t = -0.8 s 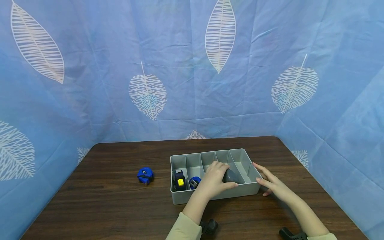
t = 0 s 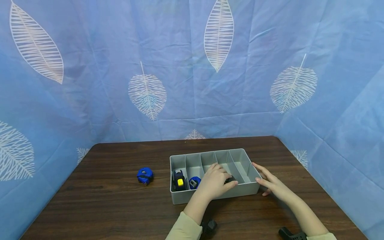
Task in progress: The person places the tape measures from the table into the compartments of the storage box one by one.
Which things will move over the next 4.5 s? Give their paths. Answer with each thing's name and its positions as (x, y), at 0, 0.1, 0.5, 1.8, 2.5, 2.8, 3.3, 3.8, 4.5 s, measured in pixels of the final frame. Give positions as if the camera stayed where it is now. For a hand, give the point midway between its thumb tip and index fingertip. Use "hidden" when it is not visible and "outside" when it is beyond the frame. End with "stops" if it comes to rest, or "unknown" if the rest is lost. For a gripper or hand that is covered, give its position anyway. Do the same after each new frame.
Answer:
left hand: (239, 180) (239, 180) (240, 180) (233, 179) (224, 177) (217, 176) (207, 173) (197, 169) unknown

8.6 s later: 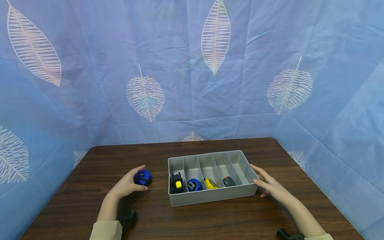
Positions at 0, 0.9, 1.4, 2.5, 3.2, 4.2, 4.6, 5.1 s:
blue and black tape measure: (143, 177) (143, 178) (143, 178) (142, 171) (142, 168) (146, 161) (148, 161) (153, 162)
left hand: (150, 176) (150, 178) (150, 178) (149, 170) (150, 167) (153, 161) (155, 162) (160, 161)

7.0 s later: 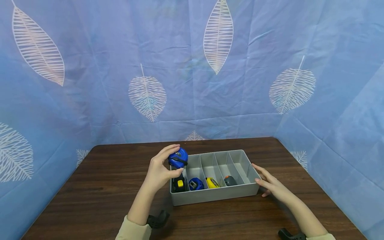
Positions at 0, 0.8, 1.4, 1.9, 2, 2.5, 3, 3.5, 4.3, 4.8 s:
blue and black tape measure: (178, 158) (188, 156) (196, 157) (202, 156) (203, 156) (213, 158) (222, 160) (225, 162) (236, 168) (240, 170)
left hand: (186, 158) (196, 155) (204, 155) (210, 155) (212, 155) (221, 156) (230, 158) (234, 161) (245, 166) (249, 168)

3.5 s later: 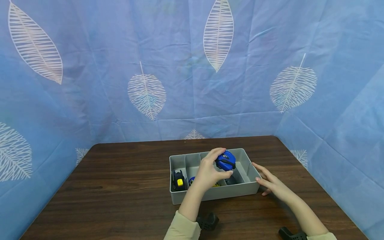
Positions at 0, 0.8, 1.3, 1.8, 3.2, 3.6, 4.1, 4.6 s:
blue and black tape measure: (226, 161) (236, 167) (240, 169) (242, 169) (246, 173) (246, 174) (248, 175) (247, 177)
left hand: (235, 160) (245, 165) (249, 167) (252, 167) (257, 172) (257, 172) (259, 173) (256, 178)

